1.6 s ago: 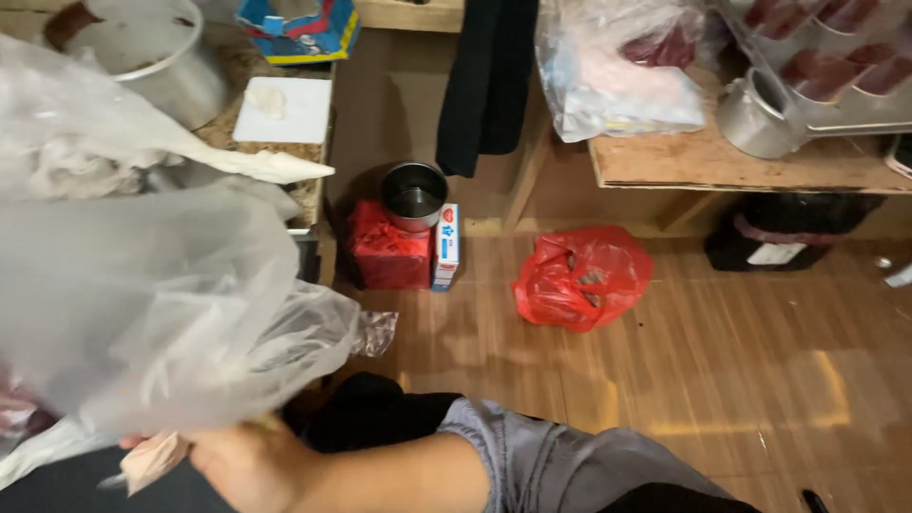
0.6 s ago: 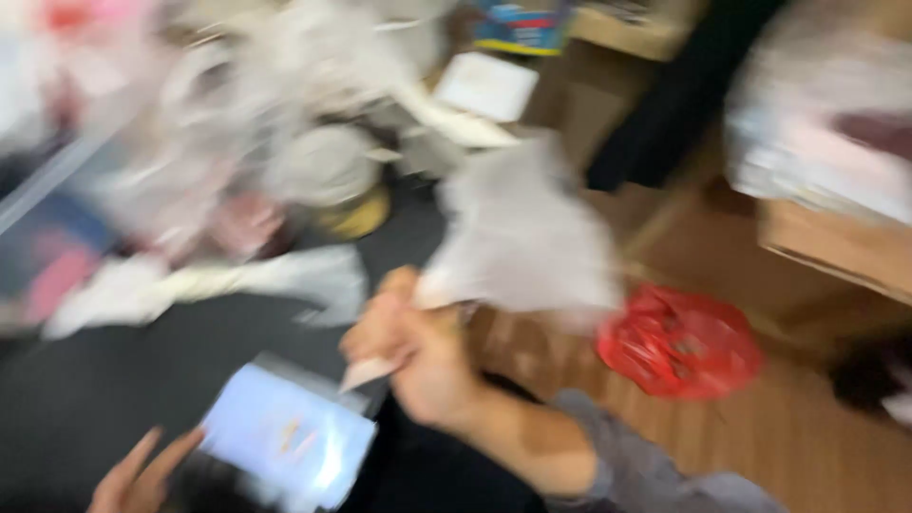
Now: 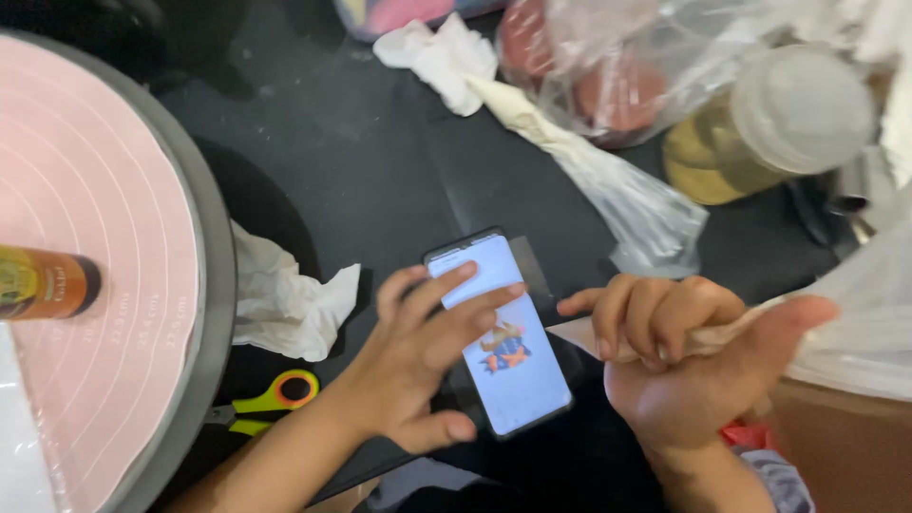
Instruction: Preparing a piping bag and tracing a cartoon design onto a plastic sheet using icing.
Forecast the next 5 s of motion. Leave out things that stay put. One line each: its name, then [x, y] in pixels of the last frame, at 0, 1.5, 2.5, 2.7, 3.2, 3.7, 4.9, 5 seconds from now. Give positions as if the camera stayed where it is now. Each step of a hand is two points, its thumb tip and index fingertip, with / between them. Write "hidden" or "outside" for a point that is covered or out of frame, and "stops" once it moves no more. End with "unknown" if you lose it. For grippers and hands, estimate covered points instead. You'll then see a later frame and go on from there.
piping bag with pale pink icing: [748, 336] [631, 277] [572, 320] stops
left hand: [467, 413]/[480, 300] [486, 415]/[508, 349] [507, 395]/[540, 350] [511, 395]/[546, 349] [506, 395]/[543, 352] [496, 390]/[531, 363] [499, 388]/[512, 378] [499, 386]/[516, 363]
right hand: [829, 308]/[689, 365] [661, 311]/[687, 314] [569, 347]/[621, 305] [572, 342]/[621, 308] [569, 340]/[617, 306] [575, 336]/[625, 306] [589, 332]/[641, 305] [583, 332]/[638, 304]

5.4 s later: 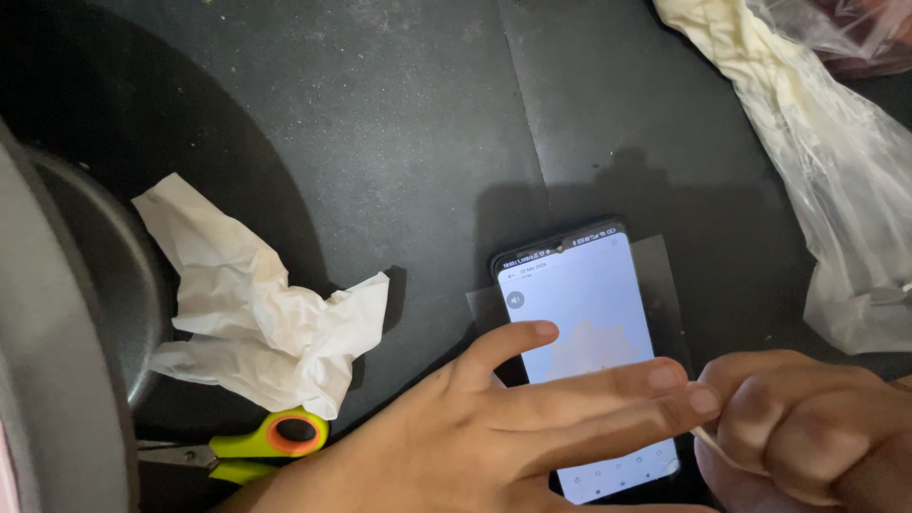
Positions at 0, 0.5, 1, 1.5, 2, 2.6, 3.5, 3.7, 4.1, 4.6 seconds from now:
left hand: [597, 503]/[608, 486] [592, 498]/[640, 442] [603, 494]/[655, 429] [606, 493]/[658, 431] [599, 498]/[601, 475] [601, 506]/outside [594, 494]/[644, 448] [590, 493]/[645, 442] [599, 481]/[662, 433] [594, 486]/[659, 437]
right hand: [748, 472]/[842, 482] [755, 492]/[839, 488] [745, 471]/[832, 484] [740, 493]/[842, 487] [752, 467]/[842, 488] [742, 468]/[829, 489] [781, 502]/[844, 499] [765, 485]/[841, 493] [762, 487]/[838, 498] [777, 496]/[839, 512]

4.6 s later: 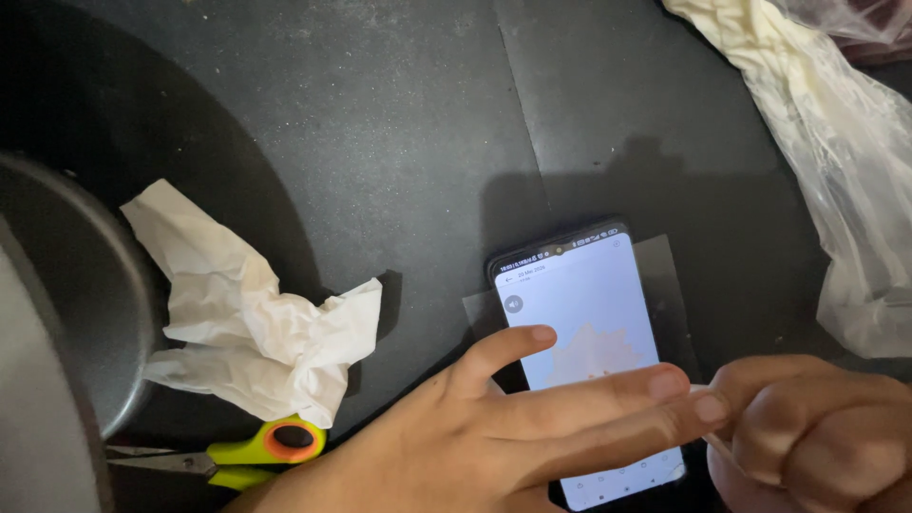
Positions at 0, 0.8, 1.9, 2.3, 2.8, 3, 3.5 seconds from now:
piping bag with pale pink icing: [718, 443] [716, 440] [727, 424] [709, 448] [698, 443] stops
left hand: [596, 480]/[665, 431] [591, 493]/[640, 447] outside/[525, 308] outside/[455, 261] outside/[516, 299] outside/[521, 310] outside/[533, 321]
right hand: [787, 492]/[851, 508] [778, 483]/[836, 497] outside outside outside outside outside

